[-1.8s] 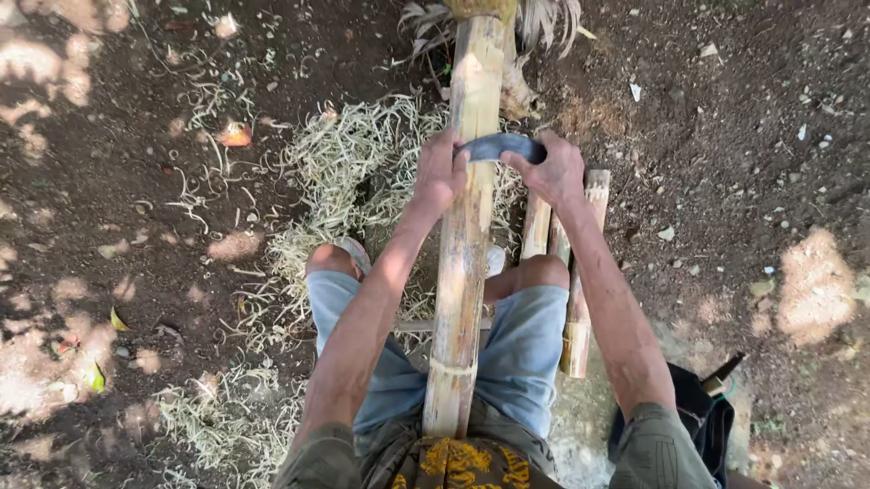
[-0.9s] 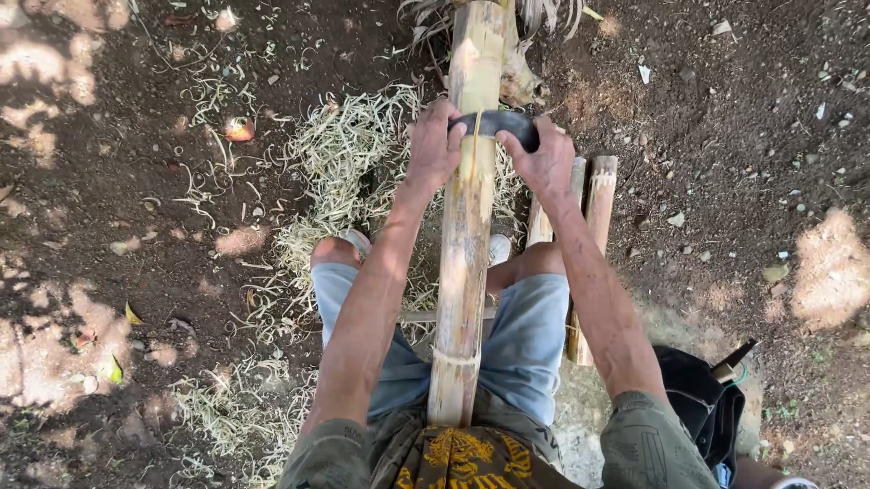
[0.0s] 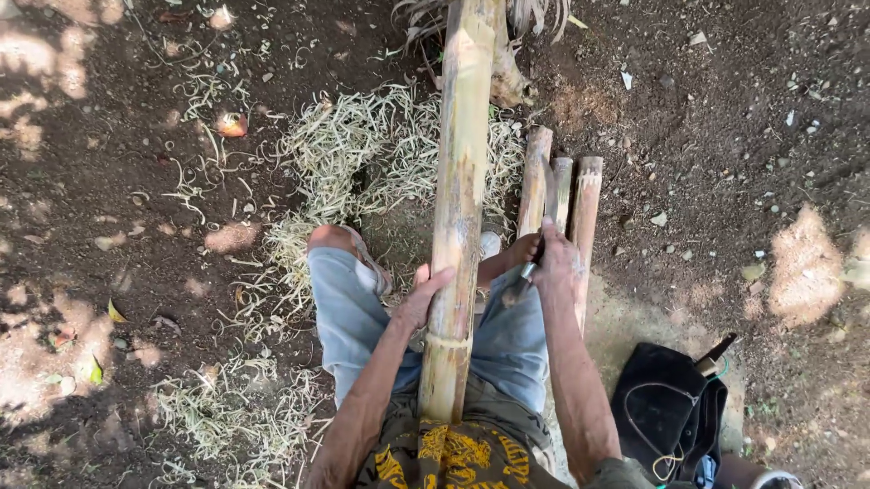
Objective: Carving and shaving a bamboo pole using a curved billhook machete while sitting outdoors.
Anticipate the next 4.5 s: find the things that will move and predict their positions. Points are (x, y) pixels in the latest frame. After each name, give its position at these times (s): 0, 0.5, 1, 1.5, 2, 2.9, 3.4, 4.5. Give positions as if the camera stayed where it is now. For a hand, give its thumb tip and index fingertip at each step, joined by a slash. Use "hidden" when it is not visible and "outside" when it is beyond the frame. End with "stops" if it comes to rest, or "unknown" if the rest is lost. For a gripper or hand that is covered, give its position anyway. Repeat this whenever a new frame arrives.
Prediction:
curved billhook machete: (548, 217) (550, 222) (564, 231) (545, 164) (504, 55) (510, 26) (501, 48) (496, 29)
long thick bamboo pole: (459, 206) (461, 222) (457, 233) (454, 212) stops
left hand: (452, 273)/(460, 270) (479, 287)/(457, 276) (474, 290)/(448, 279) (450, 182)/(431, 162) (458, 52)/(460, 34) (458, 23)/(459, 13) (466, 40)/(455, 24) (436, 34)/(430, 31)
right hand: (549, 218)/(544, 234) (549, 229)/(544, 241) (563, 239)/(555, 251) (541, 178)/(542, 196) (491, 63)/(518, 73) (493, 39)/(521, 45) (488, 51)/(514, 56) (521, 58)/(530, 57)

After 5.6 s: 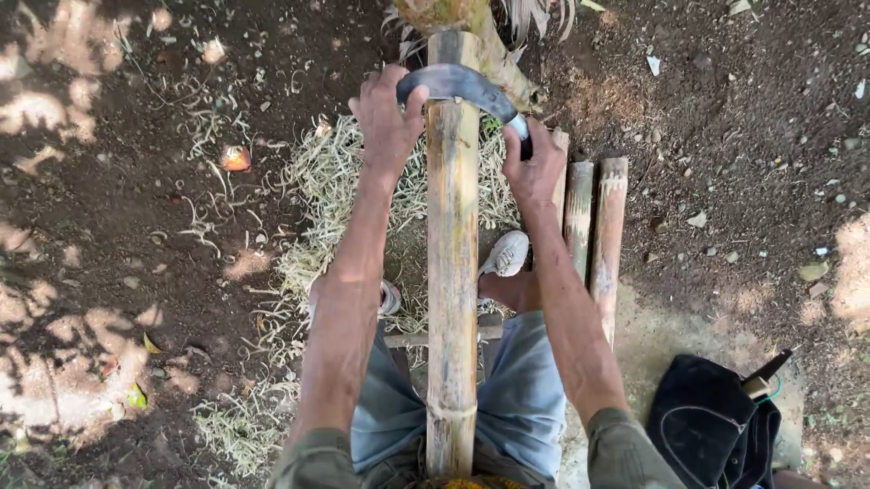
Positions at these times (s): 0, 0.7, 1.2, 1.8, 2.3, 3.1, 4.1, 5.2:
curved billhook machete: (480, 90) (479, 60) (475, 97) (481, 160) (478, 122) (479, 79) (481, 121) (489, 81)
left hand: (423, 94)/(409, 81) (423, 62)/(406, 44) (419, 91)/(405, 79) (428, 159)/(416, 164) (425, 126)/(413, 121) (424, 80)/(409, 67) (426, 125)/(413, 124) (431, 77)/(433, 76)
right hand: (510, 124)/(521, 119) (508, 102)/(517, 98) (502, 125)/(512, 123) (513, 188)/(518, 186) (497, 142)/(515, 155) (496, 104)/(513, 122) (495, 144)/(512, 156) (508, 99)/(515, 93)

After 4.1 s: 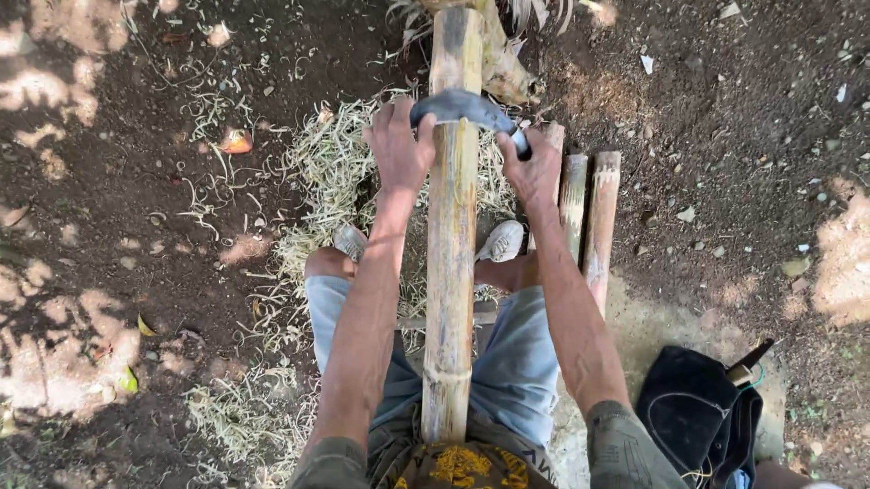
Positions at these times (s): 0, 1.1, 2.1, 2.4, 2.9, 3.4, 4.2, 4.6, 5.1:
curved billhook machete: (485, 111) (495, 72) (503, 85) (504, 67) (507, 104) (498, 177) (488, 174) (490, 162) (502, 107)
long thick bamboo pole: (451, 227) (451, 227) (451, 227) (451, 227) (451, 227) (451, 227) (450, 255) (454, 246) (448, 236)
left hand: (432, 114)/(419, 112) (437, 67)/(439, 66) (453, 84)/(451, 71) (458, 62)/(455, 49) (457, 99)/(453, 87) (452, 187)/(444, 171) (462, 345)/(442, 305) (454, 321)/(418, 276) (453, 104)/(444, 103)
right hand: (498, 135)/(514, 148) (512, 90)/(519, 85) (497, 98)/(516, 83) (498, 87)/(518, 65) (495, 119)/(510, 109) (489, 188)/(508, 182) (488, 187)/(507, 191) (495, 181)/(512, 183) (493, 120)/(512, 110)

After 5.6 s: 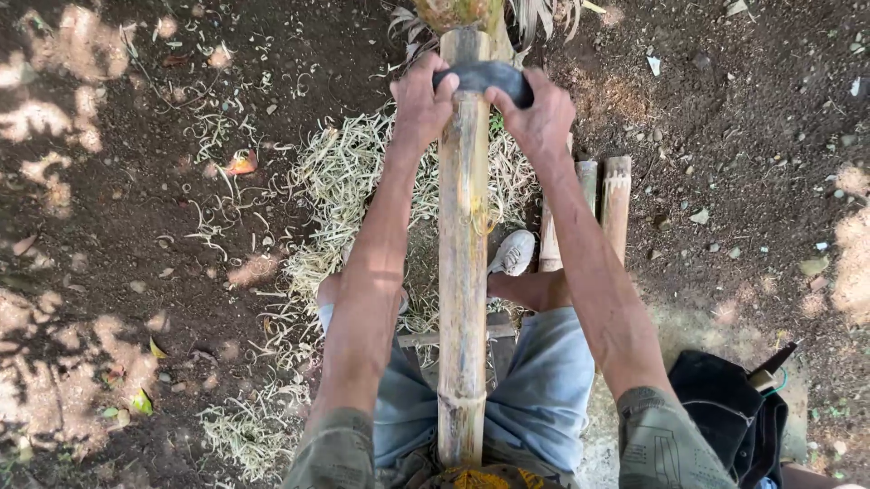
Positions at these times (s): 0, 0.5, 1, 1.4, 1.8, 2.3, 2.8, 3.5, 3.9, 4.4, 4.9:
curved billhook machete: (506, 77) (496, 127) (490, 74) (492, 124) (493, 106) (487, 95) (478, 129) (486, 95) (492, 100) (492, 66) (494, 100)
left hand: (449, 77)/(445, 73) (445, 128)/(440, 130) (448, 85)/(440, 89) (448, 135)/(439, 142) (429, 111)/(423, 118) (437, 93)/(414, 107) (427, 124)/(408, 140) (440, 93)/(420, 102) (450, 84)/(425, 98) (454, 62)/(429, 63) (444, 96)/(433, 99)
right hand: (484, 91)/(518, 85) (477, 140)/(507, 134) (476, 91)/(504, 76) (486, 139)/(503, 115) (515, 128)/(534, 138) (501, 112)/(529, 130) (496, 147)/(520, 156) (504, 120)/(522, 135) (513, 118)/(528, 135) (512, 95)/(529, 117) (516, 128)/(531, 144)

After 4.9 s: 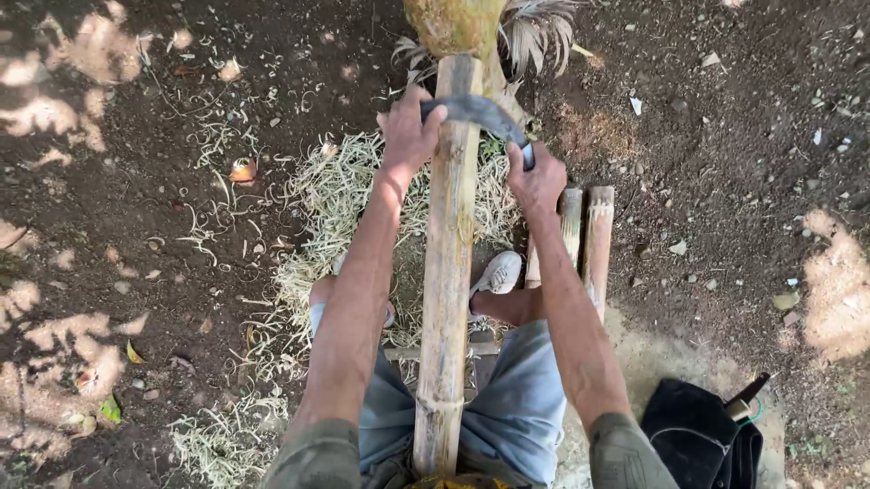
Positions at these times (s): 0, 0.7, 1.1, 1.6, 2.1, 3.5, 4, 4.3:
curved billhook machete: (492, 117) (491, 116) (499, 120) (502, 93) (499, 101) (498, 171) (496, 114) (498, 174)
left hand: (445, 110)/(434, 112) (443, 106)/(434, 109) (453, 103)/(447, 99) (447, 89)/(441, 88) (441, 88)/(436, 89) (440, 161)/(435, 172) (441, 108)/(438, 112) (442, 161)/(439, 170)
right hand: (512, 144)/(525, 160) (507, 144)/(519, 163) (510, 151)/(517, 168) (525, 128)/(534, 142) (517, 125)/(530, 145) (519, 196)/(530, 204) (516, 144)/(529, 163) (517, 206)/(526, 213)

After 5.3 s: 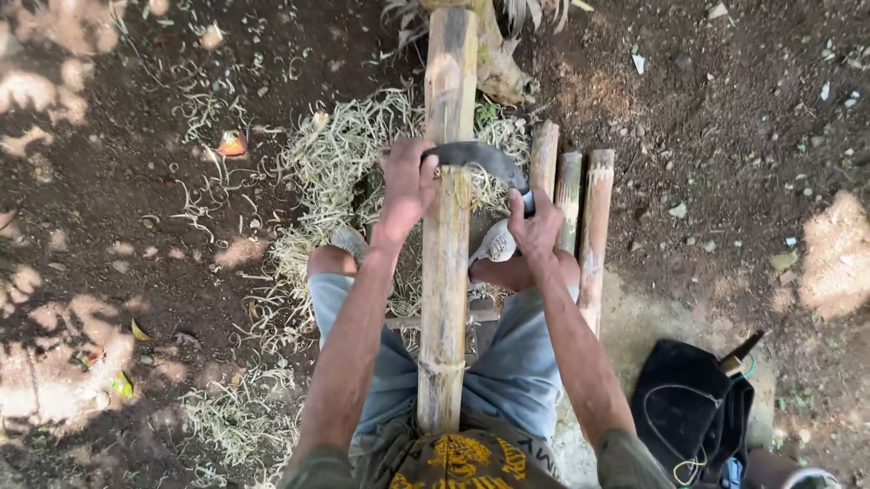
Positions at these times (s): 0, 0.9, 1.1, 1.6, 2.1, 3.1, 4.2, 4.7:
curved billhook machete: (495, 160) (500, 106) (502, 155) (498, 89) (502, 105) (498, 162) (490, 41) (476, 62)
left hand: (431, 158)/(437, 161) (449, 98)/(441, 96) (451, 146)/(447, 146) (428, 83)/(432, 85) (438, 94)/(439, 97) (447, 158)/(447, 158) (428, 53)/(430, 47) (428, 62)/(411, 72)
right hand: (516, 196)/(535, 184) (516, 142)/(528, 153) (519, 183)/(525, 192) (517, 116)/(529, 139) (522, 131)/(527, 146) (501, 183)/(515, 188) (522, 74)/(529, 35) (509, 94)/(511, 75)

